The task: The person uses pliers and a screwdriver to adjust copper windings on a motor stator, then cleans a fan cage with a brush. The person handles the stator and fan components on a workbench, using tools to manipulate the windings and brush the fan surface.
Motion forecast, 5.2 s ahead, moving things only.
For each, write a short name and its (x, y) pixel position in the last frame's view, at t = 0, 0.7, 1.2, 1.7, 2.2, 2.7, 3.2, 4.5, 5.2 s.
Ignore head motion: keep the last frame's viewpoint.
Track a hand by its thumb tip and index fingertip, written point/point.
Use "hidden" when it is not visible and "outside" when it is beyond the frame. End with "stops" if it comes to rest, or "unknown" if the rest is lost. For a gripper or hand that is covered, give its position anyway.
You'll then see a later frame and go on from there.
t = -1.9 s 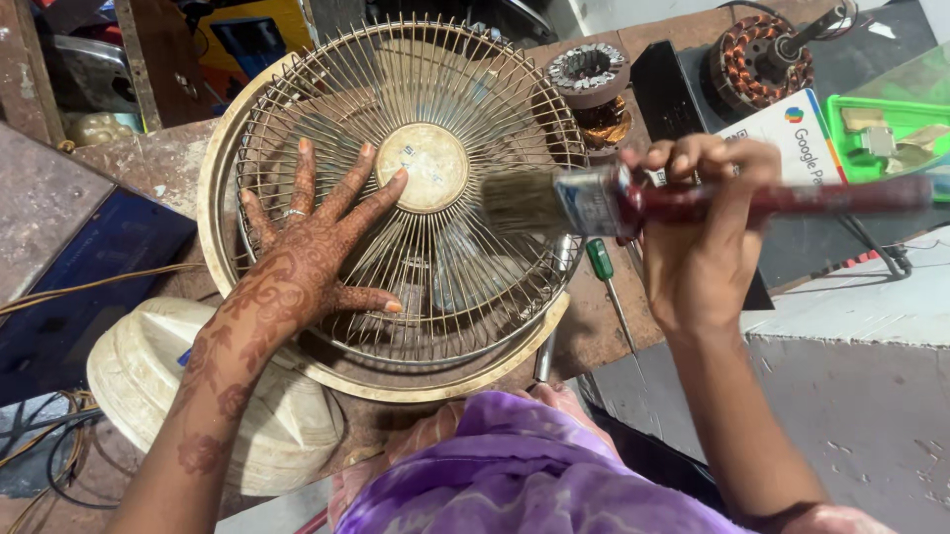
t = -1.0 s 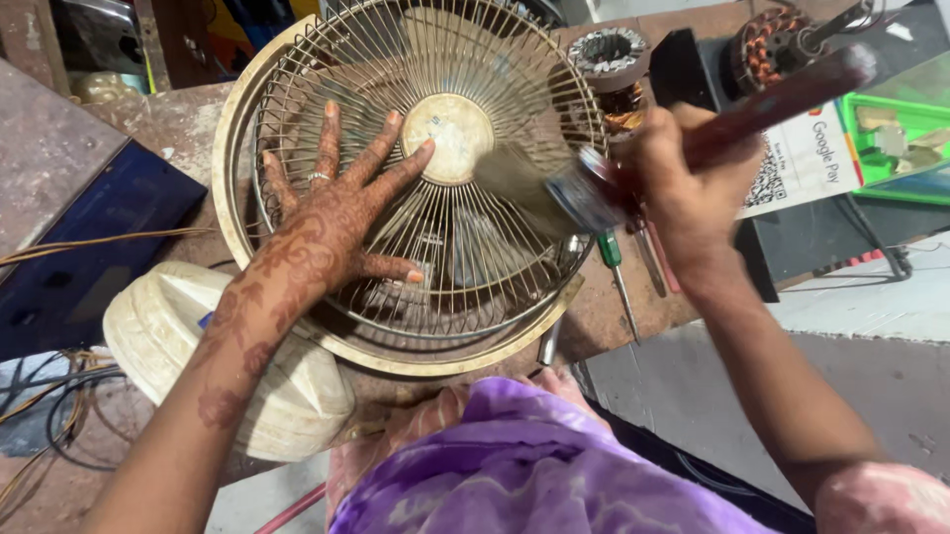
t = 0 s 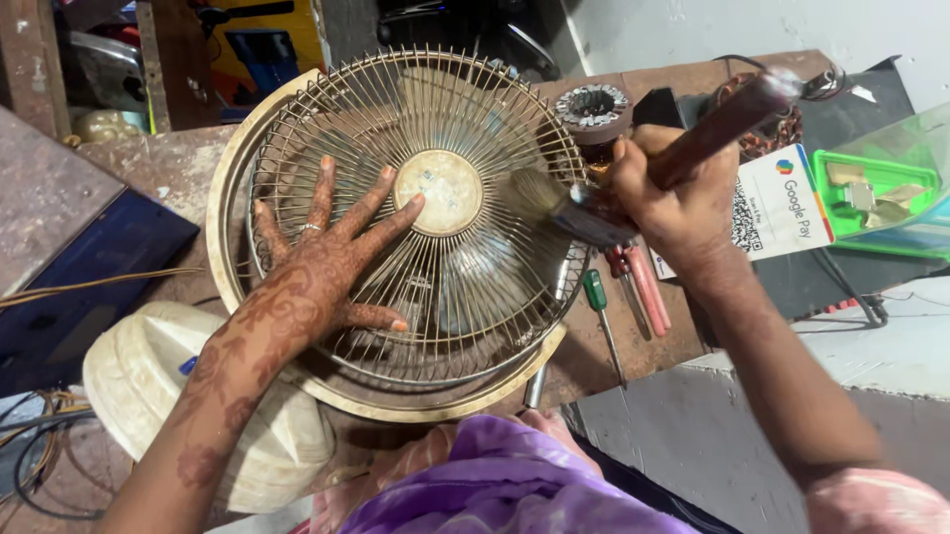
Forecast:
paintbrush with dark red handle: (646, 175) (701, 127) (672, 125) (618, 94) (613, 113) (512, 52) outside outside outside
left hand: (397, 340)/(421, 203) (387, 351)/(420, 212) (389, 351)/(421, 209) (477, 278)/(426, 167) (465, 250)/(423, 167) (463, 251)/(425, 171) (462, 257)/(427, 177) (465, 256)/(432, 193) (472, 248)/(440, 175)
right hand: (625, 141)/(635, 168) (670, 104)/(678, 122) (652, 106)/(662, 128) (591, 96)/(608, 100) (565, 124)/(592, 123) (496, 60)/(525, 66) outside outside outside

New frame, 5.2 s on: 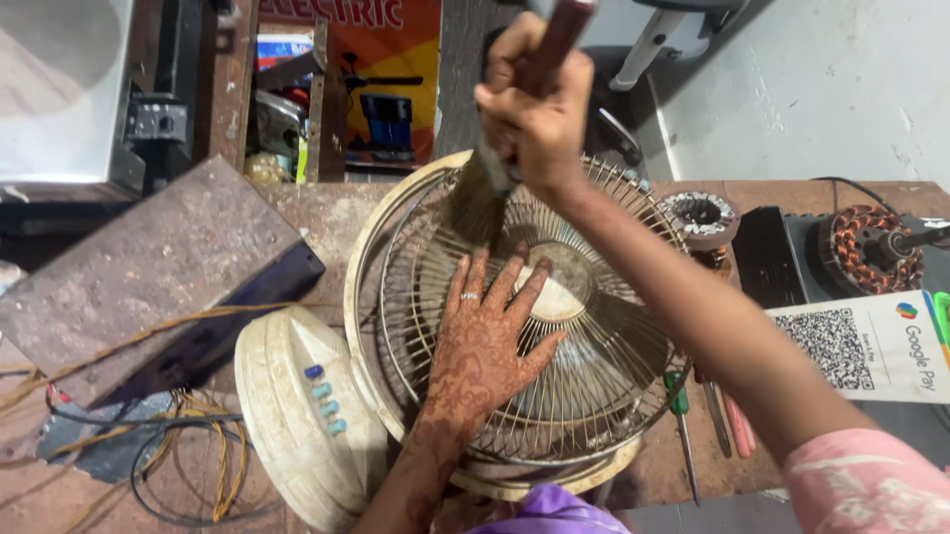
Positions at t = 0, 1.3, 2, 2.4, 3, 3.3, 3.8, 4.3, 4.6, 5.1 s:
paintbrush with dark red handle: (517, 111) (769, 395) (896, 443) (757, 446) (733, 353) (692, 460) (884, 429) (836, 506) (784, 354) (735, 390)
left hand: (566, 336)/(545, 261) (516, 326)/(510, 274) (527, 310)/(497, 245) (529, 312)/(499, 245) (526, 307)/(497, 240) (524, 309)/(494, 243) (526, 311)/(496, 243) (528, 316)/(496, 247) (521, 306)/(489, 241) (514, 315)/(485, 250)
right hand: (494, 77)/(512, 76) (730, 375)/(752, 368) (861, 347)/(832, 360) (763, 396)/(751, 418) (655, 346)/(673, 314) (625, 425)/(635, 408) (769, 388)/(788, 363) (730, 468)/(732, 441) (703, 356)/(704, 340) (661, 359)/(667, 348)

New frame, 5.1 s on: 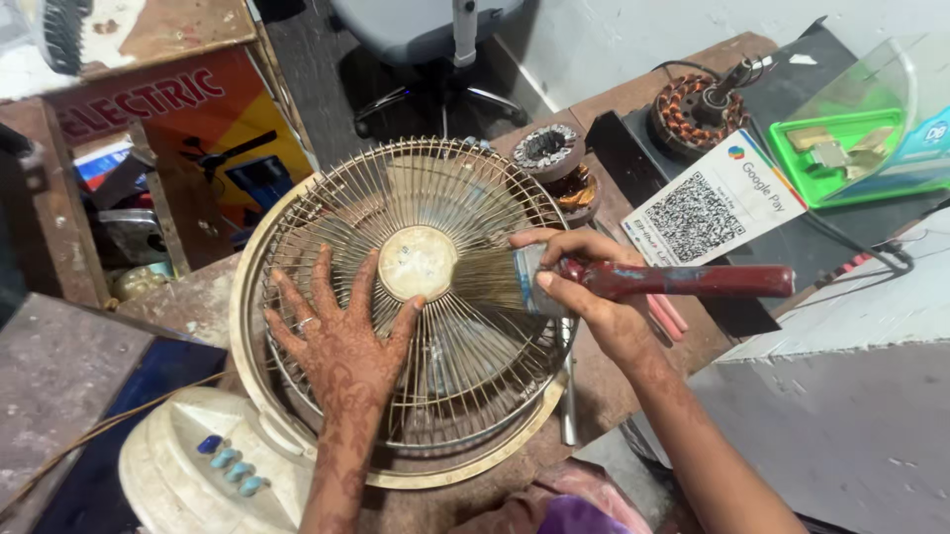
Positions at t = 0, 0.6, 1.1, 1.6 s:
paintbrush with dark red handle: (612, 280) (605, 279) (596, 373) (620, 264)
right hand: (542, 284)/(544, 271) (537, 280)/(539, 270) (553, 353)/(548, 345) (550, 265)/(552, 248)

